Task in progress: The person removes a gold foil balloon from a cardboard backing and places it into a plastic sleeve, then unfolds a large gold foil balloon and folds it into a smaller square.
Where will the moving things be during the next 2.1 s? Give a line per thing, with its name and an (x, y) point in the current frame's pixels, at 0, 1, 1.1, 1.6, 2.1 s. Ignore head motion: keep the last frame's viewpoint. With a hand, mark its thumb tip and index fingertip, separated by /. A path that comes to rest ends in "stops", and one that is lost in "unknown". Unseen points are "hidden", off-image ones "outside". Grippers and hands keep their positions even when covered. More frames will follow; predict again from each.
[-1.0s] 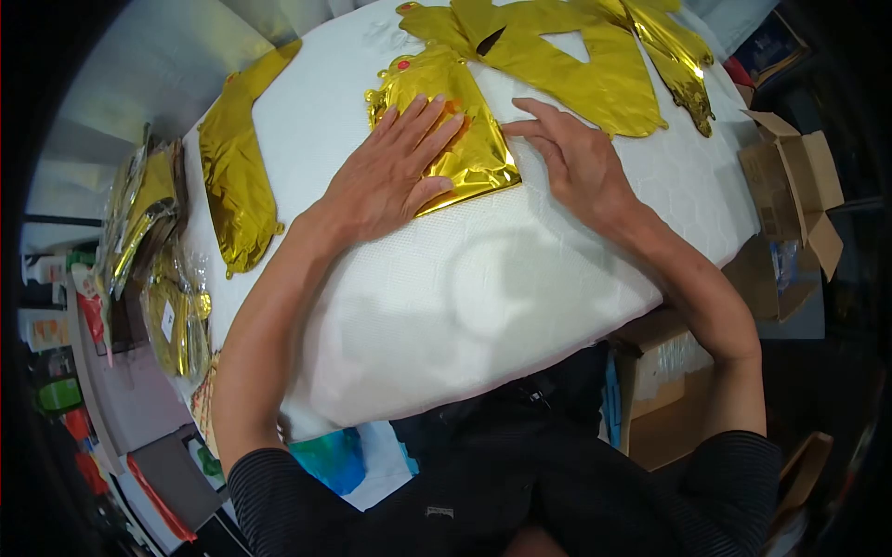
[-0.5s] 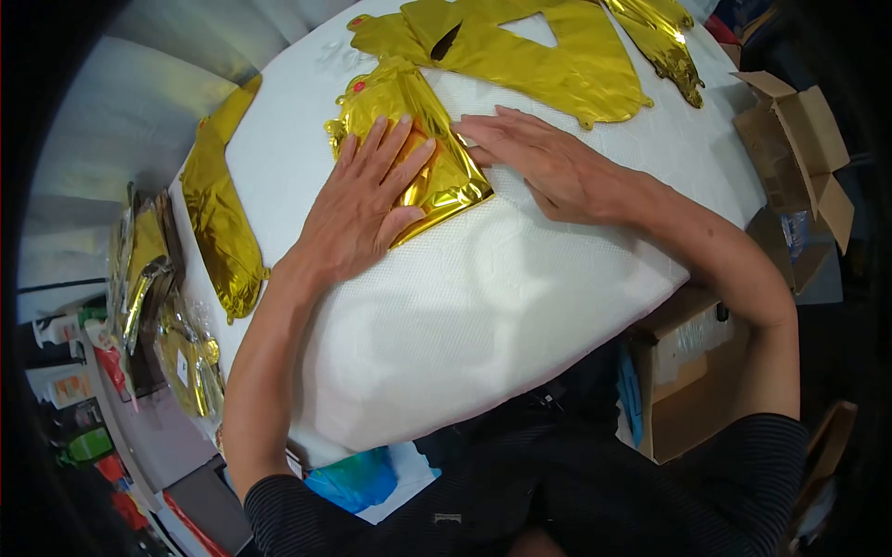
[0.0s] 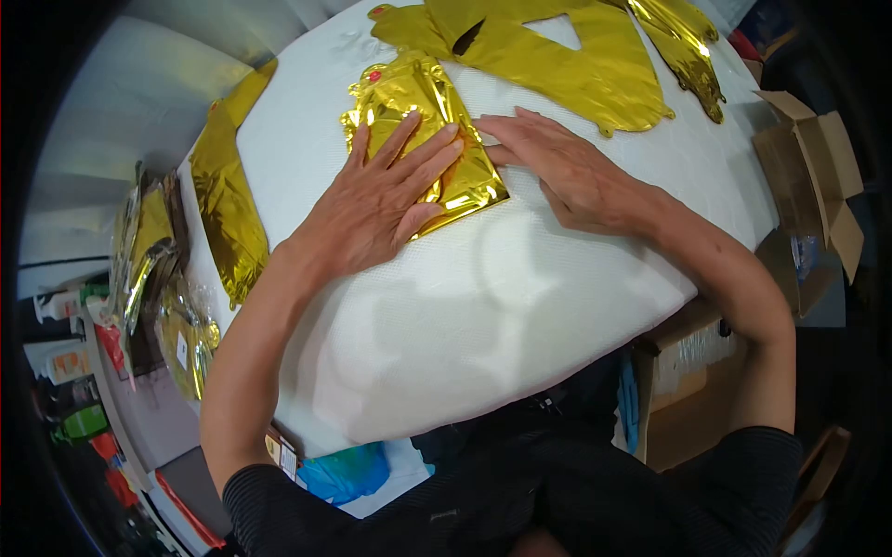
right hand: (544, 166)/(479, 119) (498, 129)/(494, 121) (490, 128)/(494, 130) (480, 132)/(503, 138) (484, 132)/(499, 137)

